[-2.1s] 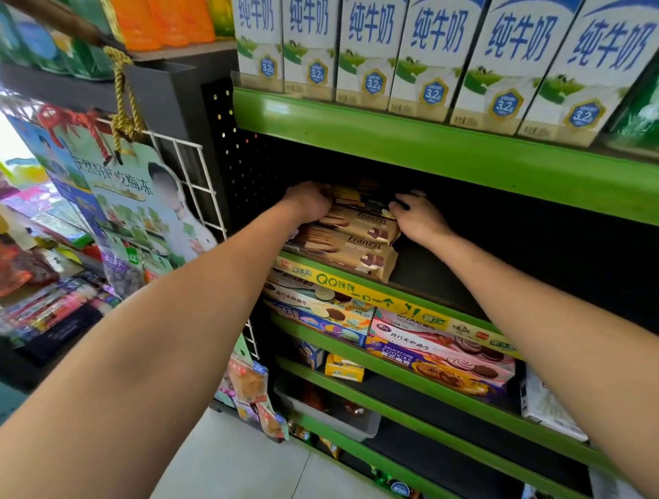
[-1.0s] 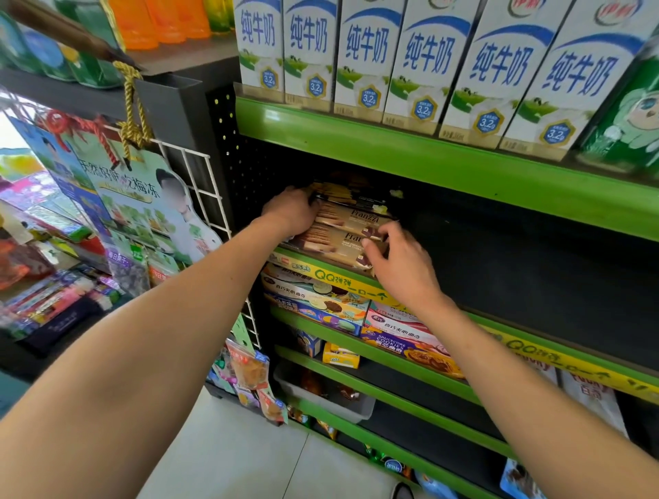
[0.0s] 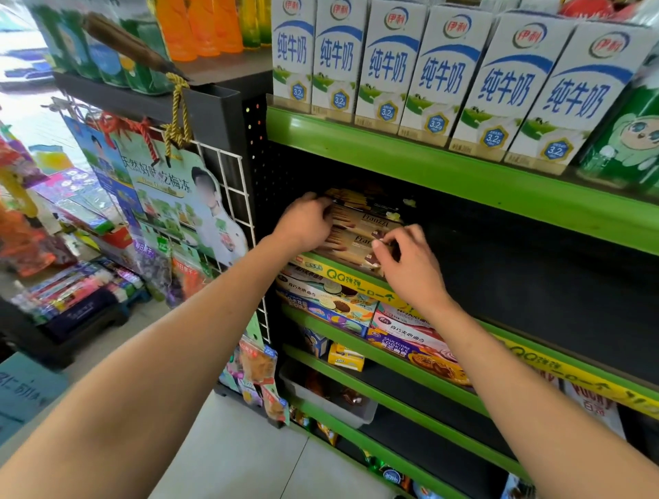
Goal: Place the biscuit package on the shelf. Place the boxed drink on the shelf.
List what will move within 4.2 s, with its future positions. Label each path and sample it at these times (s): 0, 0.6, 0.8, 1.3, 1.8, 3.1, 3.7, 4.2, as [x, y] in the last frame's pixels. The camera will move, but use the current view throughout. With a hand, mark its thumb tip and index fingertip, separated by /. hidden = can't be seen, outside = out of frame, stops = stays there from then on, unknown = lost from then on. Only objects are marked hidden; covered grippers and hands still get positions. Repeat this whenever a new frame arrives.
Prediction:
left hand: [328, 215]/[329, 201] [263, 331]/[271, 322] [217, 431]/[226, 425] outside outside outside outside outside
right hand: [374, 241]/[381, 244] [328, 317]/[324, 308] [295, 393]/[291, 394] outside outside outside outside outside

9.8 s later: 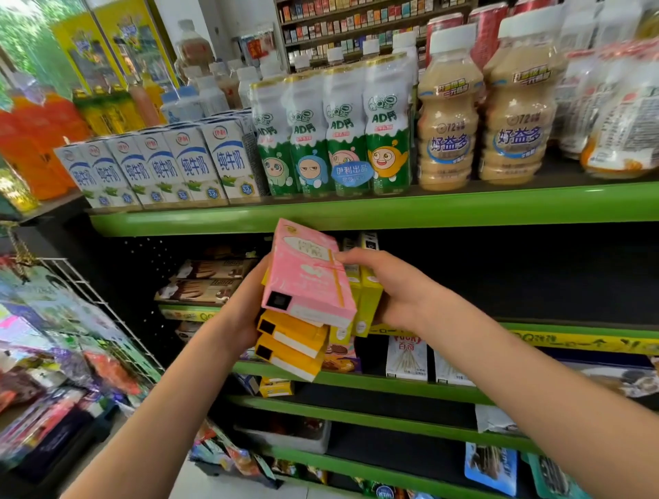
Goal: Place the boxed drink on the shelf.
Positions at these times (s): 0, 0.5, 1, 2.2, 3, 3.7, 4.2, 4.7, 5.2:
pink Pejoy box: [309, 273] [317, 282] [385, 300] [465, 240] stops
lime green Pejoy box: [348, 298] [340, 279] hidden [484, 263] stops
lime green Pejoy box: [369, 285] [360, 279] [411, 321] [522, 272] [532, 279] stops
lime green Pejoy box: [300, 294] [282, 272] [362, 292] [446, 247] stops
yellow Pejoy box: [288, 357] [251, 350] [290, 325] [390, 285] [328, 269] stops
yellow Pejoy box: [291, 333] [271, 328] [315, 319] [409, 264] [409, 264] [386, 271] [386, 256] [393, 270] [391, 269]
yellow Pejoy box: [312, 310] [284, 306] [335, 305] [427, 254] stops
yellow Pejoy box: hidden hidden [349, 298] [434, 254] stops
left hand: [284, 260]/[313, 275] [282, 235]/[301, 261] [361, 235]/[347, 233] [396, 268]/[385, 248] [312, 284]/[310, 258] [313, 284]/[309, 260] [313, 283]/[309, 258] [312, 284]/[310, 259] [311, 285]/[312, 262]
right hand: [332, 261]/[332, 277] [326, 277]/[317, 279] [380, 303]/[365, 297] [456, 292]/[462, 277] [354, 297]/[361, 275] [359, 301]/[388, 262] [346, 280]/[385, 229] [378, 295]/[377, 262] [376, 294]/[374, 265]

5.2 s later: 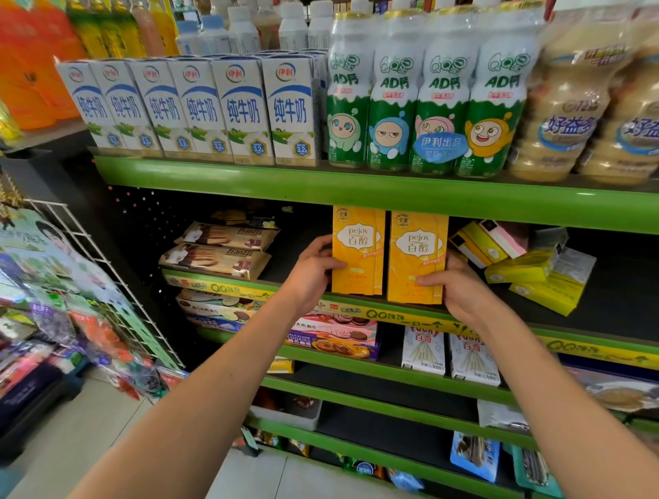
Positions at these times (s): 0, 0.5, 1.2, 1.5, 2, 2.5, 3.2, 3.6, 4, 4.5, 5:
yellow Pejoy box: [358, 250] [358, 250] [359, 251] [360, 250] [300, 247] [277, 265] [293, 275] stops
yellow Pejoy box: [417, 257] [413, 258] [412, 257] [412, 256] [363, 245] [304, 245] [292, 247] [292, 247] [304, 249] stops
left hand: [343, 266]/[345, 241] [337, 272]/[346, 243] [335, 274]/[345, 244] [341, 264]/[348, 241] [297, 273]/[302, 262] [266, 290]/[270, 290] [203, 231]/[200, 225] [215, 229]/[202, 229] [225, 232]/[204, 227] [258, 234]/[261, 232] [253, 211]/[244, 205]
right hand: [413, 284]/[414, 252] [428, 283]/[413, 254] [428, 282]/[411, 258] [418, 270]/[412, 252] [367, 255]/[385, 234] [305, 240]/[326, 233] [282, 247]/[310, 229] [286, 250]/[309, 229] [293, 252]/[318, 230] stops

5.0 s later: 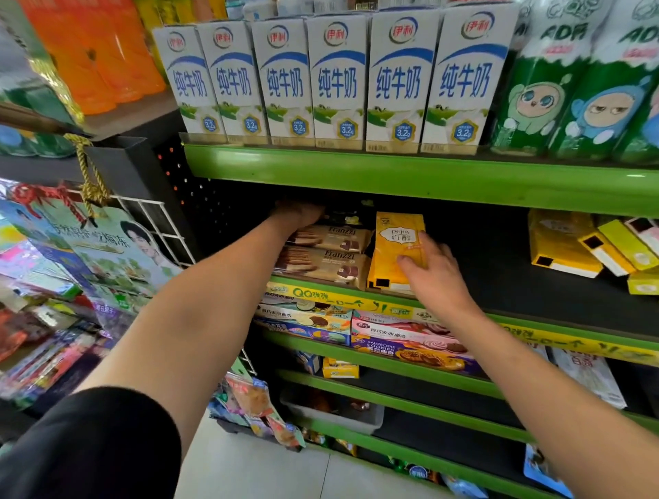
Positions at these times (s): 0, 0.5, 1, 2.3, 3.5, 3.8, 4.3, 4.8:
yellow Pejoy box: [563, 243] [563, 243] [563, 243] [599, 265] [511, 266] stops
yellow Pejoy box: [605, 252] [605, 252] [605, 252] [644, 258] [585, 275] [583, 273] [614, 281] [618, 280]
left hand: [327, 205]/[311, 198] [392, 235]/[392, 225] [394, 244]/[396, 234] [618, 232]/[626, 236] [521, 293]/[518, 249] [528, 301]/[527, 252] [532, 287]/[529, 251] [520, 270]/[524, 249]
right hand: [399, 254]/[421, 227] [411, 248]/[428, 230] [401, 253]/[415, 232] outside [596, 310]/[591, 278] [600, 308]/[594, 286] [650, 312]/[622, 295] [639, 309]/[640, 294]

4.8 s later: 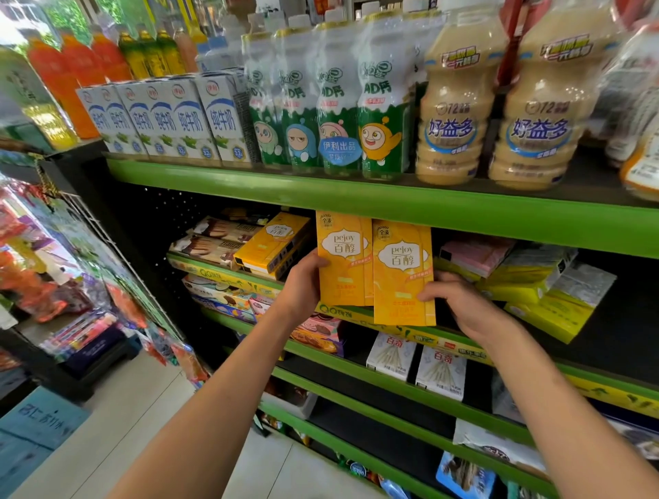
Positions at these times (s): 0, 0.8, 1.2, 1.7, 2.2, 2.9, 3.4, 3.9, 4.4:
yellow Pejoy box: [273, 241] [273, 241] [273, 241] [273, 241] [273, 241] hidden hidden hidden [278, 264]
yellow Pejoy box: [345, 259] [345, 258] [350, 256] [284, 258] [261, 253] hidden hidden hidden [275, 255]
yellow Pejoy box: [403, 273] [402, 272] [409, 262] [289, 233] [268, 230] [308, 237] [295, 236] [283, 236] [278, 232]
left hand: [326, 259]/[340, 244] [331, 247]/[347, 241] [346, 250]/[333, 236] [269, 211]/[283, 217] [262, 212]/[270, 224] [301, 237]/[312, 213] [290, 242]/[312, 216] [278, 231]/[298, 217] [284, 207]/[282, 221]
right hand: [412, 297]/[401, 282] [414, 297]/[399, 281] [422, 267]/[409, 261] [301, 226]/[296, 230] [273, 222]/[274, 235] [313, 245]/[324, 229] [290, 249]/[312, 217] [285, 233]/[307, 220] [287, 212]/[287, 226]

